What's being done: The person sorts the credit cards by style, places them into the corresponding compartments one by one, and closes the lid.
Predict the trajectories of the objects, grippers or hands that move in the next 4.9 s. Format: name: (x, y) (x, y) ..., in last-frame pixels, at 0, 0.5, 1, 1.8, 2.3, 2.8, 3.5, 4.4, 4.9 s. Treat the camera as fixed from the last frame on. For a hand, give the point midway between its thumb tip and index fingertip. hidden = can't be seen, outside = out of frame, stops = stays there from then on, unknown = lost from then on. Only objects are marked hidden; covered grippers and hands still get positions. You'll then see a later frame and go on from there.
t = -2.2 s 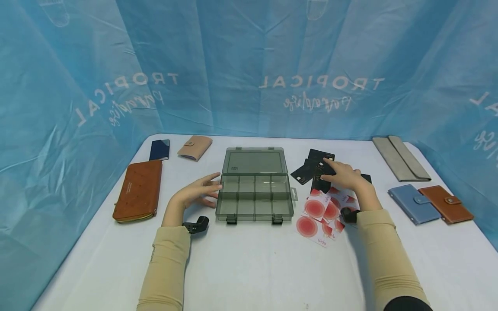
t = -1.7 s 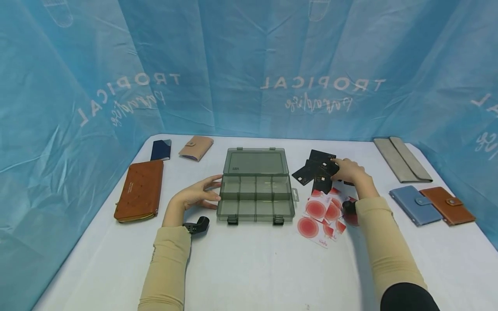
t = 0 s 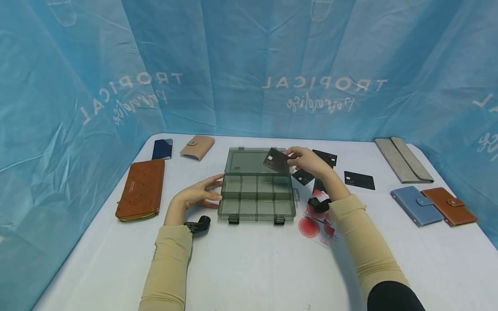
black credit card: (277, 162) (247, 179) (238, 187) stops
black credit card: (303, 176) (303, 176) (303, 176) (303, 176) (303, 176) (303, 174) (304, 174) (297, 167) (273, 186)
right hand: (280, 158) (249, 170) (240, 180) (245, 181) (284, 164) (296, 170) (301, 170) (298, 158) (275, 178)

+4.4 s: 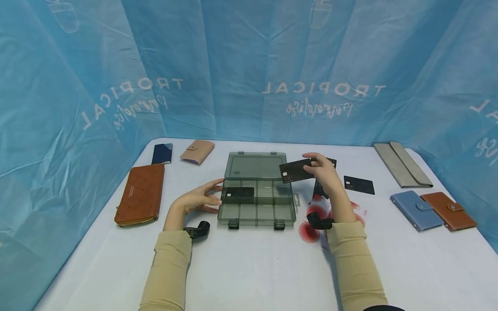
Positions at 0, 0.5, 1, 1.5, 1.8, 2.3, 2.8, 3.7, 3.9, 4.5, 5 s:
black credit card: (296, 171) (273, 190) (273, 191) stops
black credit card: (320, 189) (320, 189) (320, 189) (320, 189) (320, 189) (319, 186) (314, 186) (308, 174) (299, 166) (250, 182) (239, 191)
right hand: (298, 162) (275, 182) (273, 187) (276, 185) (302, 176) (317, 189) (311, 189) (311, 171) (302, 167) (254, 175) (243, 185)

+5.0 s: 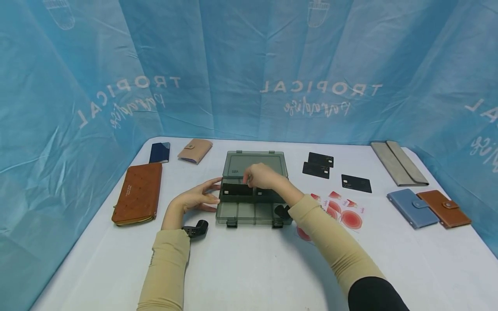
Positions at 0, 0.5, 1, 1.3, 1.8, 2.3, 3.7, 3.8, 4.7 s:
black credit card: (316, 170) (316, 170) (316, 170) (315, 173) (315, 176) (316, 177) (271, 184) (271, 186) (270, 190)
right hand: (242, 184) (243, 186) (269, 161) (292, 164) (303, 173) (303, 169) (275, 176) (274, 180) (274, 186)

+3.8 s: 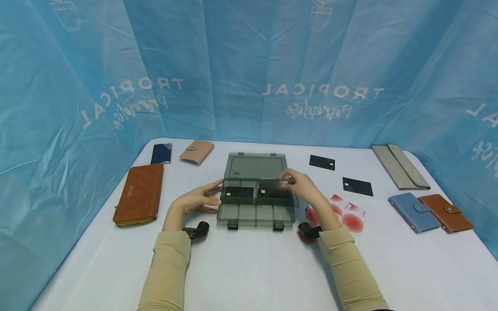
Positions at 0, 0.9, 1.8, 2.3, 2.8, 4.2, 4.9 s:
black credit card: (358, 187) (358, 187) (344, 185) (337, 184) (315, 173) (240, 191) (239, 193)

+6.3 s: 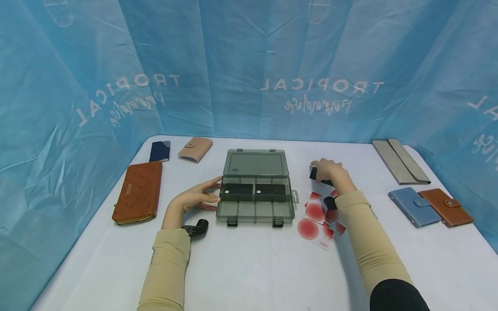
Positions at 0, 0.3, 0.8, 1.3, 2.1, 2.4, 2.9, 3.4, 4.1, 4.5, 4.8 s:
black credit card: (319, 175) (319, 174) (321, 170) (303, 170) (272, 188) stops
red and white credit card: (315, 208) (315, 208) (315, 208) (315, 208) (315, 208) (315, 208) (315, 208) (315, 208) (315, 208) (318, 197) (314, 184)
right hand: (309, 173) (310, 171) (309, 164) (299, 156) (272, 183) (272, 184) (286, 181) (305, 194) (312, 203) (316, 189) (312, 177)

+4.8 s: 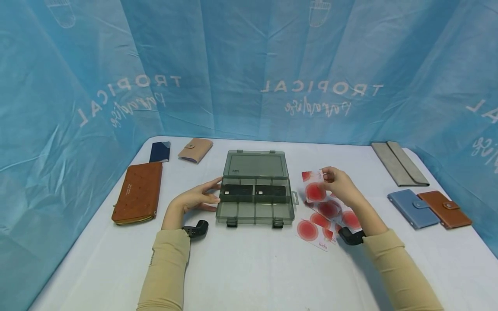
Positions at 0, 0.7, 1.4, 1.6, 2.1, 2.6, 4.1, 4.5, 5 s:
red and white credit card: (314, 186) (268, 178) (238, 208) stops
red and white credit card: (325, 208) (325, 208) (325, 208) (325, 208) (325, 208) hidden (319, 196) (293, 186) (273, 210)
right hand: (312, 178) (266, 176) (242, 200) (241, 202) (239, 204) (274, 191) (320, 194) (297, 183) (275, 204)

